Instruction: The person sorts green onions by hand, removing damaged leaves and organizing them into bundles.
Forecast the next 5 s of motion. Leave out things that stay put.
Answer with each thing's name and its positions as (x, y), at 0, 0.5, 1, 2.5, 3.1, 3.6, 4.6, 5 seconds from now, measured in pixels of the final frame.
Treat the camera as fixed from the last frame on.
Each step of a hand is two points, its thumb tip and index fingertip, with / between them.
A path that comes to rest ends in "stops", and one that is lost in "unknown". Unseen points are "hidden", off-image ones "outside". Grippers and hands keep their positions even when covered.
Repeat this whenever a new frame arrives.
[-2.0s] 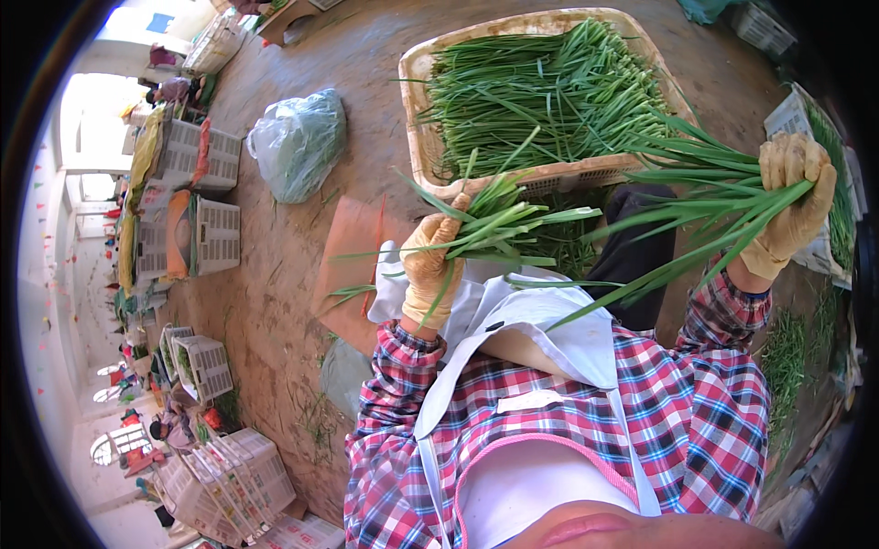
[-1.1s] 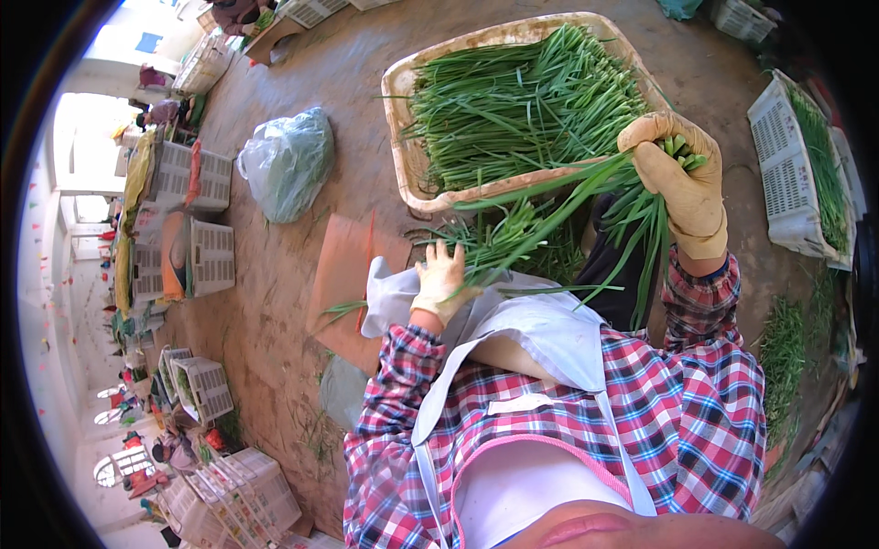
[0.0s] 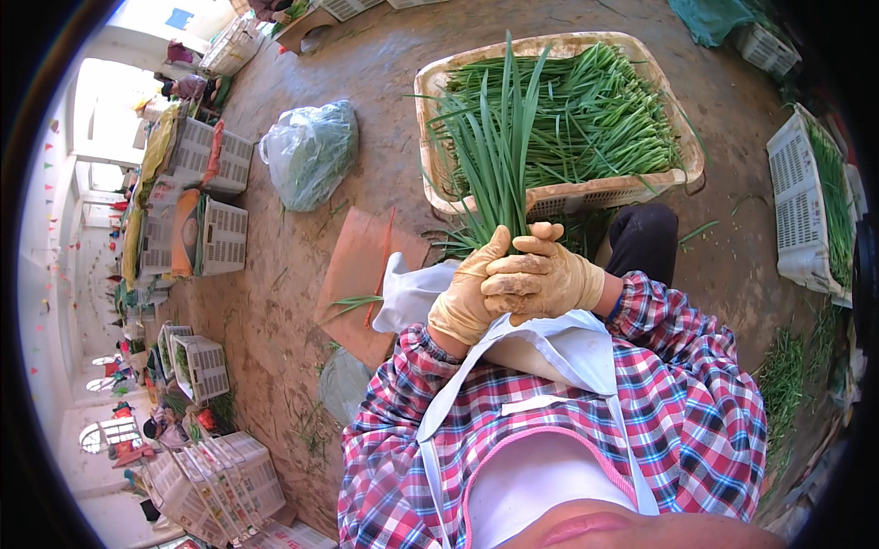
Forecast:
small bunch of green onions: (500, 165) (494, 215) (314, 271) (343, 246) stops
thick bunch of green onions: hidden hidden hidden (517, 201) (523, 177) (529, 185) (540, 151) (587, 91)
left hand: (495, 226)/(539, 227) (535, 270)/(540, 271) (376, 267)/(383, 277) (474, 189)/(484, 199) (470, 191)/(476, 179) (542, 210)/(538, 184) (529, 214)/(536, 204) (517, 190)/(520, 187)
right hand: (511, 318)/(494, 299) (521, 244)/(501, 228) (460, 228)/(453, 219) (513, 218)/(490, 179) (526, 185)/(511, 155) (530, 202)/(504, 155) (536, 151)/(522, 124) (621, 82)/(622, 35)

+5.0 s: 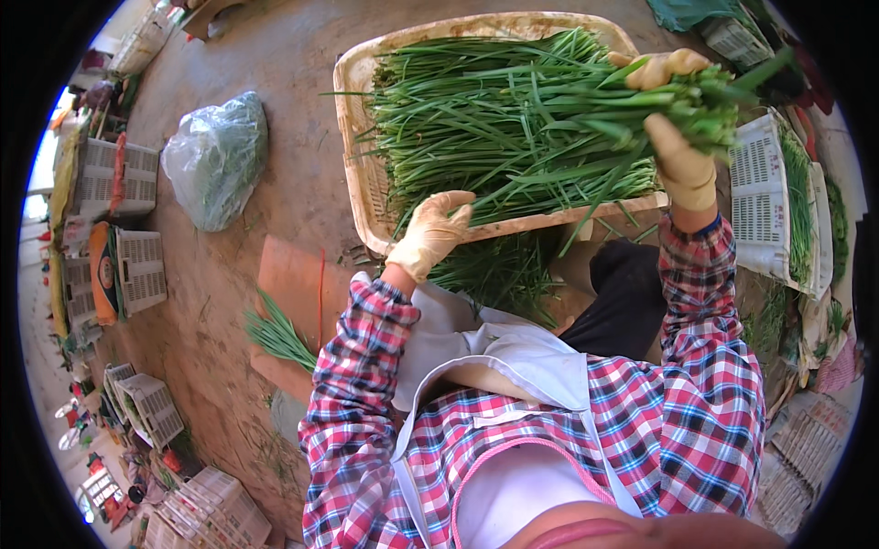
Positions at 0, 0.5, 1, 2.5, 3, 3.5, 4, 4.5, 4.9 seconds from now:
thick bunch of green onions: (604, 121) (444, 172) (389, 218) (370, 309) (365, 321) (371, 317) (373, 315) (375, 300) (364, 305)
long leafy bunch of green onions: hidden hidden hidden hidden hidden hidden (518, 232) (522, 280) (534, 251)
left hand: (471, 207)/(471, 198) (465, 216)/(484, 203) (432, 232)/(428, 209) (406, 371)/(414, 342) (402, 383)/(393, 315) (396, 386)/(405, 324) (401, 351)/(413, 329) (418, 343)/(424, 332) (419, 352)/(412, 329)
right hand: (652, 118)/(673, 62) (477, 287)/(461, 298) (416, 233)/(387, 203) (486, 273)/(474, 249) (561, 234)/(558, 226) (483, 244)/(467, 232) (493, 258)/(478, 251) (480, 269)/(467, 265) (561, 197)/(538, 206)

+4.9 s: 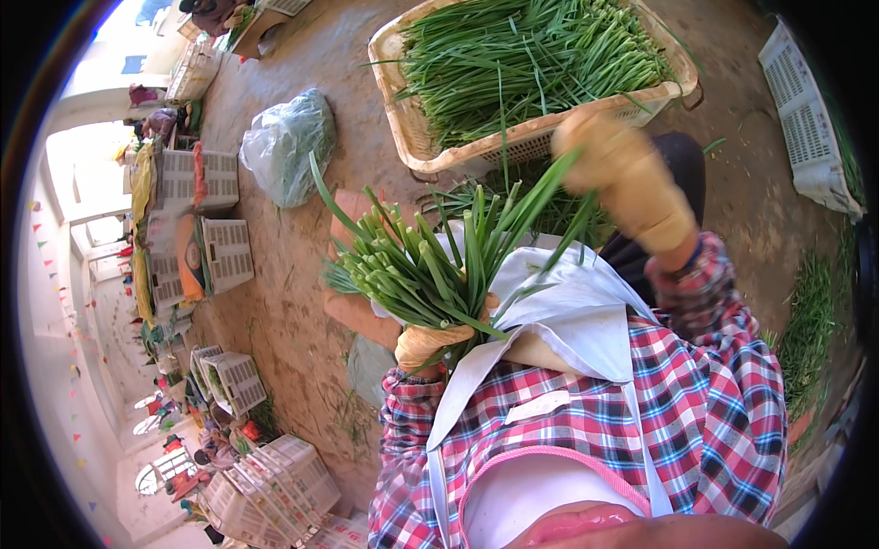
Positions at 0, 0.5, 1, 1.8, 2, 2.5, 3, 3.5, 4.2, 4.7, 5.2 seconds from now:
thick bunch of green onions: (429, 272) (437, 270) (440, 271) (425, 277) (429, 282) (426, 273) (426, 269) (415, 277) (397, 283) (423, 281) (430, 277)
long leafy bunch of green onions: (566, 199) (619, 225) (555, 212) (605, 224) (554, 247) (541, 248) (541, 253) (535, 252) (625, 238) (542, 253) (568, 235)
left hand: (481, 318)/(476, 295) (486, 315)/(486, 278) (481, 303)/(488, 279) (469, 333)/(463, 300) (463, 332)/(464, 286) (478, 313)/(481, 283) (467, 313)/(471, 278) (472, 309)/(465, 268) (447, 313)/(440, 262) (472, 320)/(466, 269) (479, 298)/(478, 264)
right hand: (586, 139)/(566, 152) (574, 157)/(563, 165) (519, 225)/(521, 216) (544, 189)/(531, 173) (480, 238)/(468, 219) (472, 236)/(466, 208) (490, 237)/(484, 222) (530, 199)/(531, 212) (640, 78)/(662, 121) (475, 234)/(465, 222) (513, 202)/(498, 172)

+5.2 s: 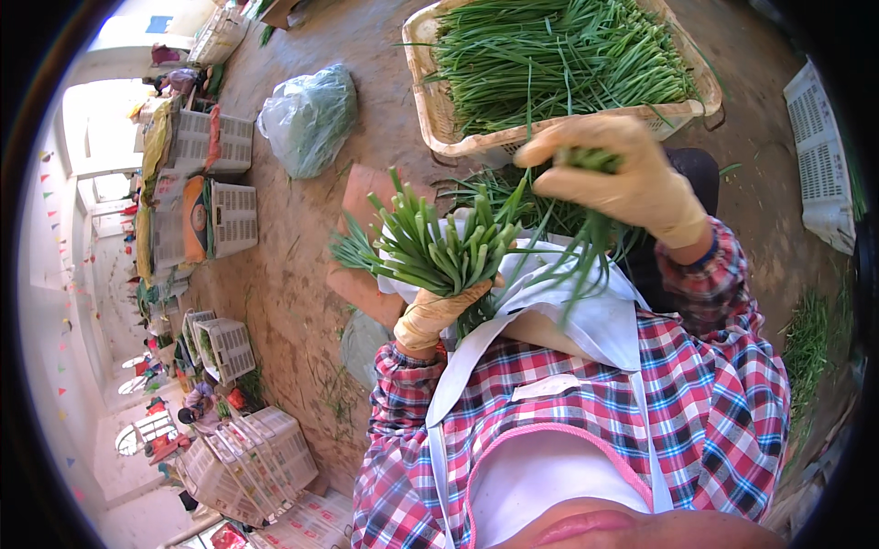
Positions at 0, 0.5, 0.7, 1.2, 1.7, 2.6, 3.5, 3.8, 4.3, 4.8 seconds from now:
thick bunch of green onions: (444, 254) (424, 251) (430, 244) (420, 247) (429, 241) (432, 244) (436, 235) (443, 233) (456, 231) (441, 232)
long leafy bunch of green onions: (593, 220) (590, 202) (631, 211) (575, 207) (601, 205) (541, 234) (548, 235) (544, 243) (548, 243) (533, 244)
left hand: (490, 280)/(493, 247) (478, 278)/(482, 245) (479, 263)/(481, 245) (465, 270)/(473, 240) (475, 263)/(487, 247) (486, 260)/(472, 223) (467, 261)/(472, 241) (484, 259)/(484, 242) (490, 293)/(498, 236) (487, 256)/(470, 221)
right hand: (544, 181)/(531, 151) (638, 76)/(619, 96) (667, 80)/(651, 92) (579, 137)/(561, 138) (563, 138)/(572, 139) (504, 201)/(502, 186) (533, 176)/(530, 173) (512, 212)/(503, 189) (531, 208)/(531, 198) (514, 206)/(510, 189)

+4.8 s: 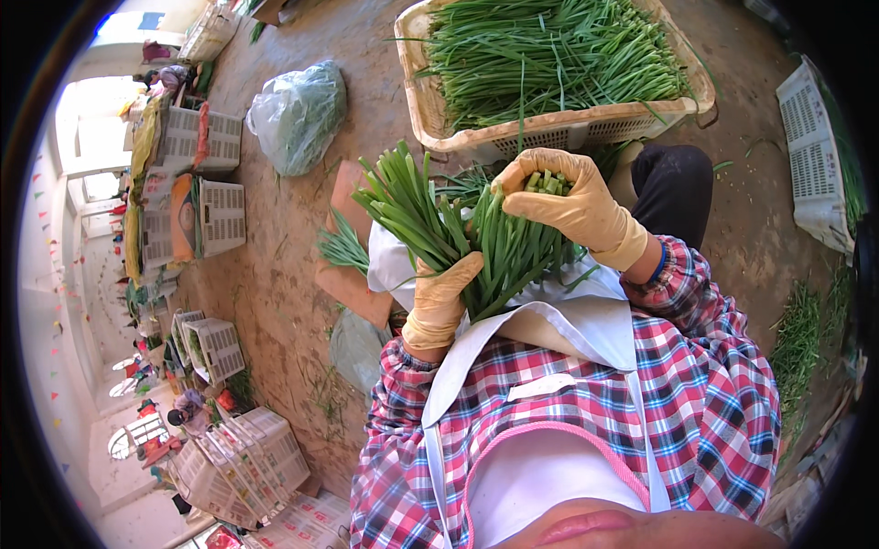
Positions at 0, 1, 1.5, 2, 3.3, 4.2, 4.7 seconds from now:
thick bunch of green onions: (433, 231) (412, 224) (442, 220) (448, 222) (464, 223) (454, 230) (465, 234)
long leafy bunch of green onions: (526, 242) (595, 200) (565, 260) (544, 252) (592, 203) (646, 183) (560, 224)
left hand: (479, 255)/(462, 219) (423, 268)/(444, 229) (454, 253)/(470, 232) (459, 252)/(465, 224) (473, 247)/(453, 211) (455, 248)/(454, 228) (482, 255)/(479, 227)
right hand: (507, 204)/(503, 187) (626, 129)/(620, 132) (544, 192)/(548, 204) (492, 199)/(484, 178) (548, 155)/(546, 140) (726, 75)/(711, 64) (506, 194)/(498, 174)

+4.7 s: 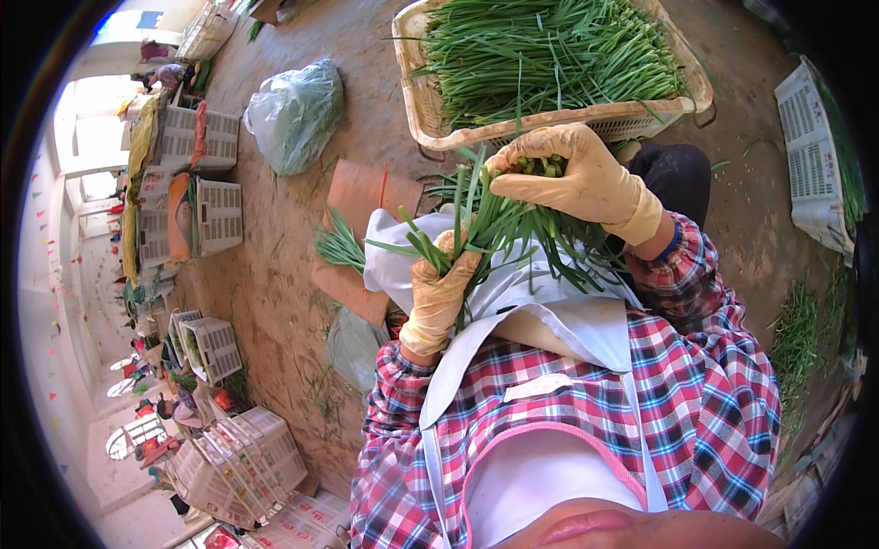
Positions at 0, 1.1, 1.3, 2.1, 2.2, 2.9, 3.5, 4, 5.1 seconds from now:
long leafy bunch of green onions: (554, 222) (551, 233) (639, 190) (591, 100) (534, 133) (440, 152) (432, 148) (535, 150) (355, 254)
left hand: (477, 254)/(474, 226) (496, 234)/(489, 196) (455, 231)/(459, 207) (494, 230)/(549, 226) (460, 198)/(551, 199) (484, 192)/(498, 182) (495, 221)/(497, 195) (571, 272)/(556, 231) (387, 275)/(360, 284)
right hand: (500, 193)/(491, 173) (506, 192)/(499, 177) (703, 85)/(684, 68) (582, 159)/(581, 142) (504, 249)/(502, 237) (497, 284)/(482, 270) (496, 244)/(504, 234) (513, 209)/(494, 177) (562, 155)/(523, 120)

